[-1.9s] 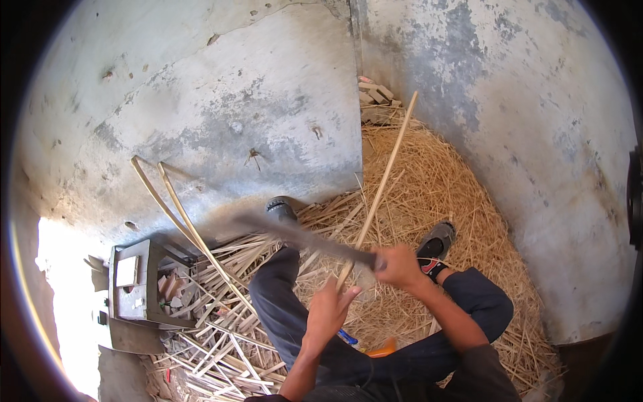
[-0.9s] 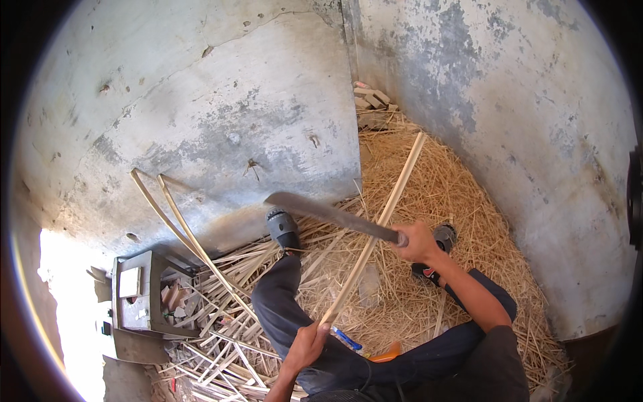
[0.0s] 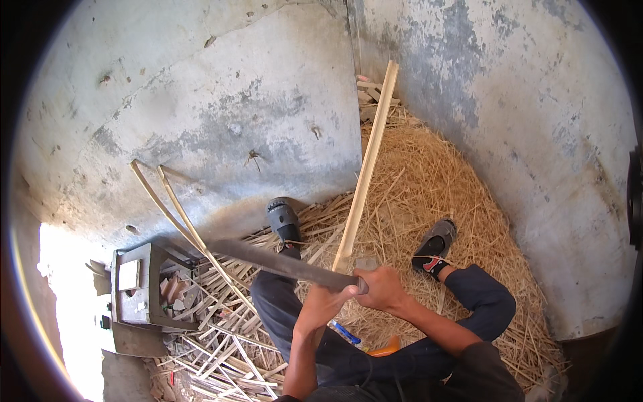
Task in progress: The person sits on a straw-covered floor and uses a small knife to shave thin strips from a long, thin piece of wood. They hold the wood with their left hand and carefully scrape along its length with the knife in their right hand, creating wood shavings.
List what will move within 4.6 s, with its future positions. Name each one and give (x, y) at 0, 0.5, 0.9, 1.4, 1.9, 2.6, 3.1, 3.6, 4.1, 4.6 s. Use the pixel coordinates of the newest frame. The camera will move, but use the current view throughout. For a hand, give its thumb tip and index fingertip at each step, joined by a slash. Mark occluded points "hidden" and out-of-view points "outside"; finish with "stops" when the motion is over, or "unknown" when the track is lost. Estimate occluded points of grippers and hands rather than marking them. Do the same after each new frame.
long dark machete: (291, 267) (293, 270) (380, 214) (393, 193) (412, 222) (380, 247) (400, 244) (375, 237) (404, 213) (431, 201)
long split bamboo slat: (360, 199) (360, 206) (369, 217) (369, 221) (323, 233) (295, 227) (288, 222) (325, 183) (330, 188) (320, 190)
left hand: (356, 285)/(350, 273) (358, 290)/(350, 284) (341, 281)/(354, 281) (351, 275)/(332, 263) (336, 330)/(315, 287) (246, 227)/(275, 217) (199, 204)/(257, 196) (280, 87)/(315, 83) (274, 49)/(307, 101) (260, 56)/(287, 107)
right hand: (356, 290)/(354, 275) (358, 288)/(357, 275) (368, 269)/(364, 269) (366, 237)/(367, 242) (391, 219)/(393, 229) (372, 268)/(377, 277) (384, 287)/(390, 292) (361, 293)/(366, 293) (362, 283)/(370, 286) (373, 277)/(379, 276)

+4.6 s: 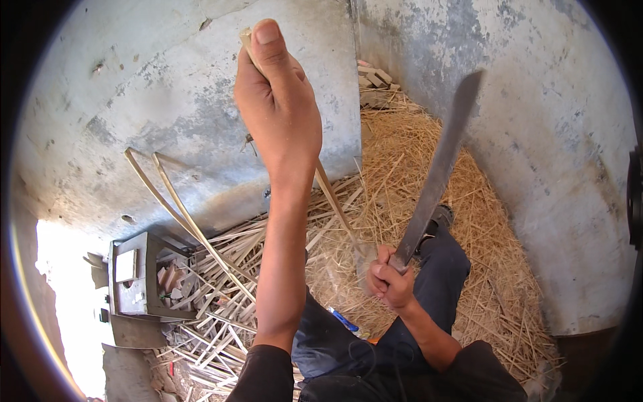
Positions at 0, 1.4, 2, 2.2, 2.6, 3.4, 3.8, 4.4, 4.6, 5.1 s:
long dark machete: (433, 189) (369, 228) (446, 196) (373, 224) (460, 190) (363, 234) (368, 222) (371, 256) (379, 236) (369, 232)
long split bamboo slat: (321, 176) (334, 185) (352, 187) (350, 193) (360, 192) (345, 197) (346, 187) (324, 180) (314, 175) (319, 175)
left hand: (257, 29)/(285, 86) (282, 28)/(310, 76) (327, 13)/(340, 64) (318, 17)/(334, 69) (340, 11)/(349, 64) (310, 24)/(328, 65) (303, 26)/(324, 70) (244, 42)/(285, 98) (222, 50)/(271, 96) (191, 71)/(272, 98)
right hand: (373, 266)/(380, 265) (359, 278)/(364, 276) (381, 266)/(390, 266) (364, 285)/(370, 282) (390, 260)/(399, 259) (363, 282)/(368, 282) (363, 276)/(369, 276) (366, 289)/(369, 290) (370, 275)/(375, 275) (358, 288)/(365, 284)

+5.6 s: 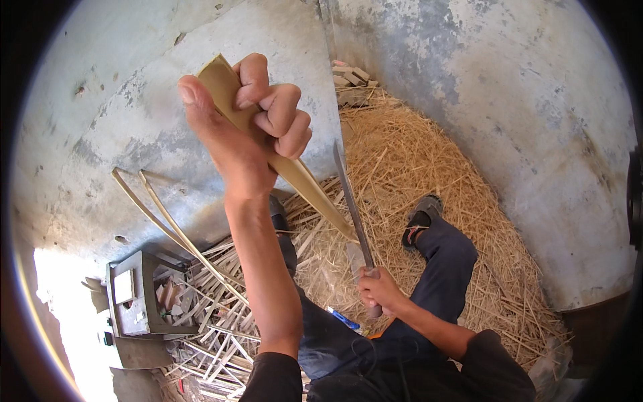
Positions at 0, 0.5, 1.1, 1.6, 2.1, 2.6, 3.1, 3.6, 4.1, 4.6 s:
long dark machete: (360, 229) (366, 228) (376, 201) (381, 213) (381, 231) (391, 203) (392, 206) (368, 227) (332, 229) (329, 228)
long split bamboo slat: (296, 174) (312, 172) (339, 175) (340, 174) (348, 187) (321, 164) (308, 153) (286, 164) (288, 171) (282, 175)
left hand: (165, 80)/(245, 104) (203, 41)/(275, 92) (259, 24)/(322, 84) (262, 29)/(319, 83) (298, 56)/(336, 101) (238, 18)/(293, 67) (193, 8)/(263, 48) (235, 69)/(255, 89) (244, 81)/(259, 93) (233, 85)/(250, 95)
right hand: (357, 285)/(360, 279) (365, 281)/(369, 275) (370, 267)/(377, 262) (377, 268)/(383, 268) (372, 278)/(380, 279) (373, 264)/(382, 266) (372, 267)/(382, 266) (360, 274)/(368, 275) (326, 262)/(333, 263) (332, 261)/(335, 263)

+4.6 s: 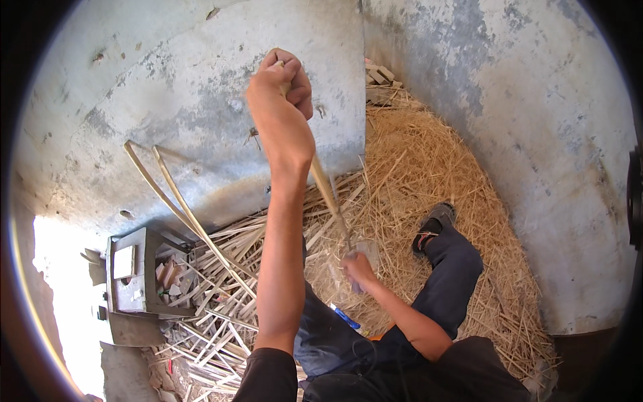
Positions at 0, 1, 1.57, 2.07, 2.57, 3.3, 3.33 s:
long dark machete: (343, 226) (358, 185) (362, 192) (354, 180) (374, 181) (341, 225) (341, 228)
long split bamboo slat: (318, 170) (307, 169) (300, 156) (295, 158) (295, 161) (299, 162) (300, 164)
left hand: (274, 66)/(291, 80) (258, 54)/(269, 66) (268, 51)/(272, 61) (256, 60)/(264, 66) (257, 62)/(267, 69) (264, 64)/(277, 72) (260, 65)/(275, 74)
right hand: (342, 260)/(345, 262) (337, 242)/(344, 243) (342, 249)/(351, 251) (339, 243)/(346, 241) (349, 234)/(360, 233) (337, 264)/(341, 261) (339, 264)/(343, 262)

